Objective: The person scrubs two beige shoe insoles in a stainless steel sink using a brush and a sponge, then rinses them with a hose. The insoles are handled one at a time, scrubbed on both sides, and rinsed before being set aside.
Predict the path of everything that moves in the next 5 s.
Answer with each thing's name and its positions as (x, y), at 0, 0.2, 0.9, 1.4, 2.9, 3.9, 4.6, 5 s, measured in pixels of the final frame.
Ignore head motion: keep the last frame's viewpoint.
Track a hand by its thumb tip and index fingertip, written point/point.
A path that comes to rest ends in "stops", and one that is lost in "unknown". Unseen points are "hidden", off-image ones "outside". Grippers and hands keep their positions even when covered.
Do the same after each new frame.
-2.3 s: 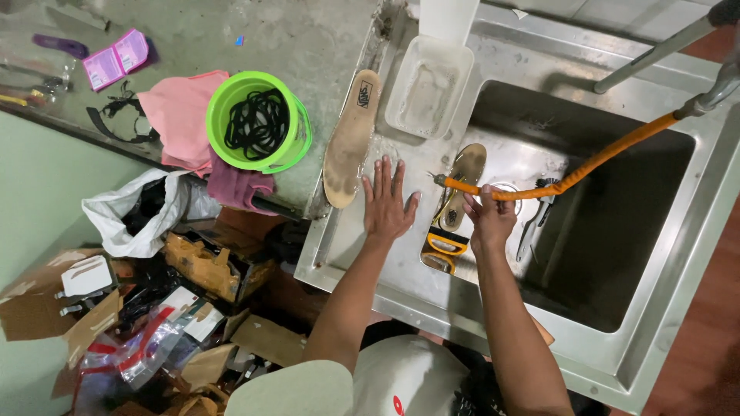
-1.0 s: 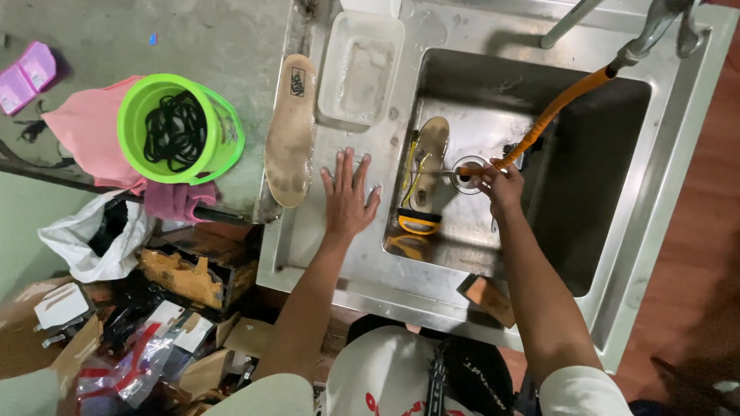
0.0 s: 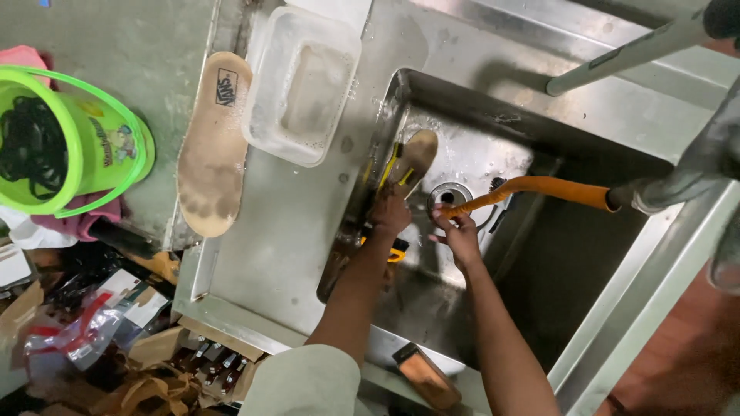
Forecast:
beige shoe insole: (407, 173) (407, 174) (415, 188) (339, 223) (210, 237) (462, 337) (493, 319) (492, 329)
orange faucet hose: (523, 185) (523, 181) (526, 157) stops
wooden scrub brush: (425, 377) (425, 377) (425, 377) (425, 377) (379, 371) (436, 394) (482, 388) (488, 402)
left hand: (409, 203)/(399, 201) (403, 194)/(400, 199) (363, 241)/(363, 224) (317, 272)/(308, 247) (218, 280)/(195, 266) (300, 183)/(288, 144) (266, 252)/(238, 220) (398, 260)/(384, 219)
right hand: (433, 210)/(437, 204) (441, 205)/(443, 201) (468, 215)/(467, 200) (404, 244)/(406, 239) (375, 350)/(403, 327) (440, 375)/(440, 360) (476, 375)/(472, 333) (480, 388)/(474, 346)

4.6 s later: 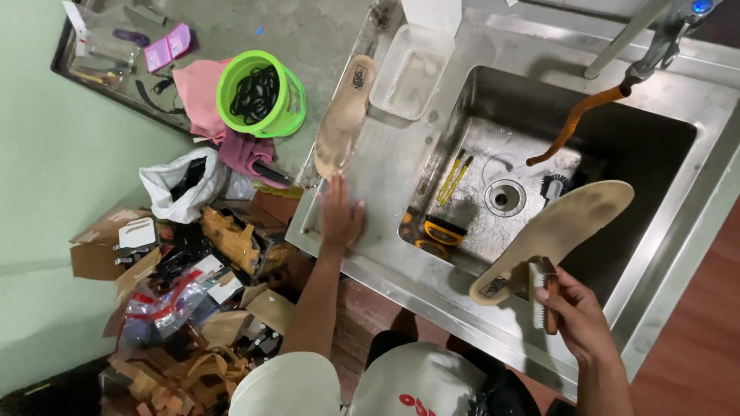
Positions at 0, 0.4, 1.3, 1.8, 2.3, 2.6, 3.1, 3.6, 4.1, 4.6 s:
beige shoe insole: (553, 237) (551, 246) (568, 251) (552, 250) (494, 241) (402, 194) (400, 186) (388, 195) (389, 185) (390, 185)
wooden scrub brush: (543, 295) (549, 307) (561, 311) (543, 306) (474, 286) (394, 226) (416, 181) (409, 87) (387, 166) (397, 171)
left hand: (363, 202)/(346, 176) (468, 215)/(458, 180) (412, 152)/(383, 134) (477, 190)/(476, 161) (447, 192)/(453, 166) (359, 204)/(361, 182) (380, 253)/(392, 229) (360, 245)/(372, 220) (364, 237)/(376, 219) (365, 238)/(377, 220)
right hand: (537, 295)/(532, 268) (541, 308)/(535, 279) (552, 311)/(547, 283) (533, 298)/(532, 284) (472, 279)/(475, 276) (390, 218)/(395, 215) (420, 157)/(435, 169) (420, 96)/(414, 89) (391, 180)/(398, 152) (387, 189)/(396, 168)

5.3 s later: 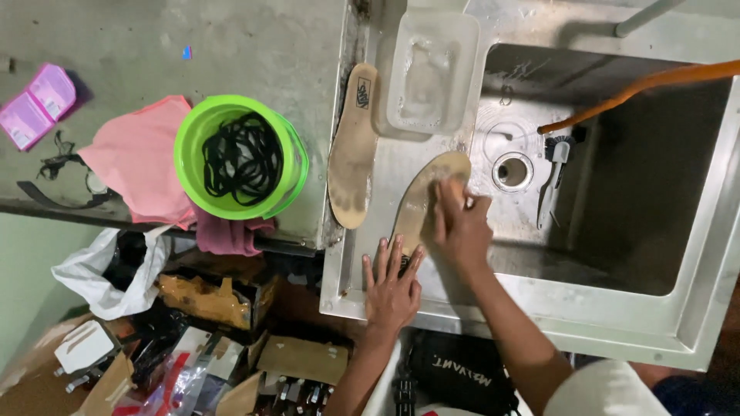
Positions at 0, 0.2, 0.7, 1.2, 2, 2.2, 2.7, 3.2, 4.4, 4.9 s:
wooden scrub brush: (452, 196) (458, 151) (410, 226) (406, 216) (422, 224) (438, 203) (463, 165) (446, 156) (421, 222) (418, 207)
right hand: (434, 211)/(437, 185) (442, 175)/(445, 152) (406, 223)/(403, 206) (406, 219)/(396, 203) (430, 205)/(426, 179) (448, 188)/(443, 163) (454, 186)/(453, 168) (415, 183)/(433, 180) (432, 214)/(422, 193) (448, 162)/(449, 136)

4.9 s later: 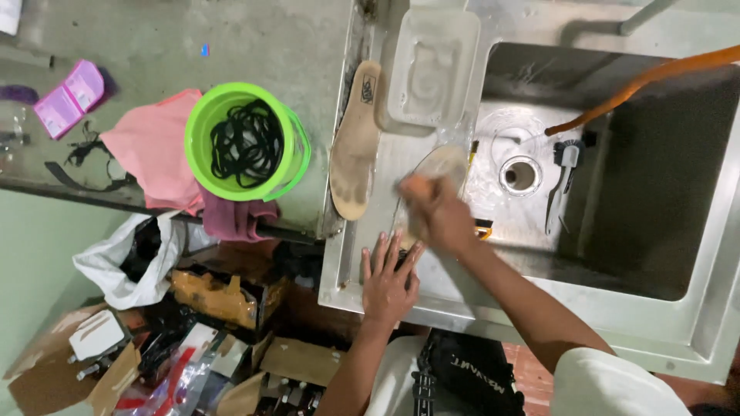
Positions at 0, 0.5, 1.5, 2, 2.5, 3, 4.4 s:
beige shoe insole: (430, 194) (426, 187) (431, 168) (436, 164) (440, 167) (440, 163) (432, 165)
wooden scrub brush: (419, 192) (467, 136) (428, 67) (426, 195) (427, 211) (403, 212) (491, 125)
left hand: (411, 265)/(419, 243) (411, 263)/(421, 235) (410, 242)/(389, 218) (415, 261)/(410, 238) (406, 259)/(407, 238) (403, 258)/(406, 237) (399, 262)/(406, 239)
right hand: (451, 147)/(451, 120) (451, 160)/(459, 138) (428, 80)/(431, 67) (428, 201)/(422, 172) (428, 215)/(422, 197) (417, 193)/(411, 172) (471, 157)/(471, 131)

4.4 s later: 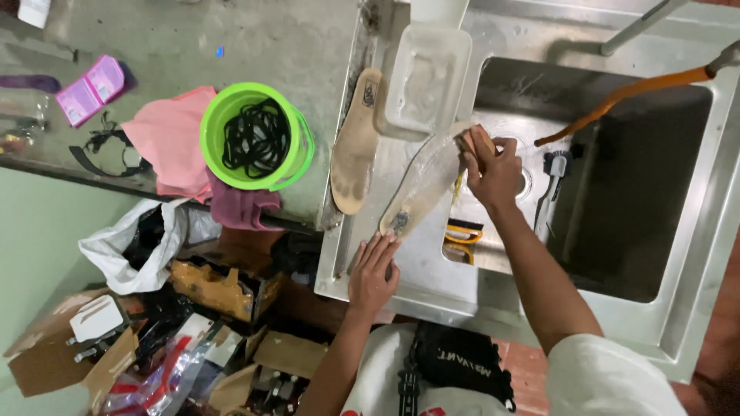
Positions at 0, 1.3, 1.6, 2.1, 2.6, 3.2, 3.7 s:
beige shoe insole: (427, 179) (421, 199) (410, 213) (421, 201) (419, 208) (418, 207) (416, 214)
wooden scrub brush: (481, 144) (412, 215) (420, 181) (402, 219) (445, 164) (438, 190) (445, 180)
left hand: (393, 268)/(401, 247) (409, 268)/(408, 247) stops
right hand: (462, 173)/(462, 150) (408, 229)/(398, 204) (406, 198)/(407, 178) (406, 211)/(407, 191) (432, 183)/(432, 160) (428, 202)/(435, 187) (428, 201)/(427, 180)

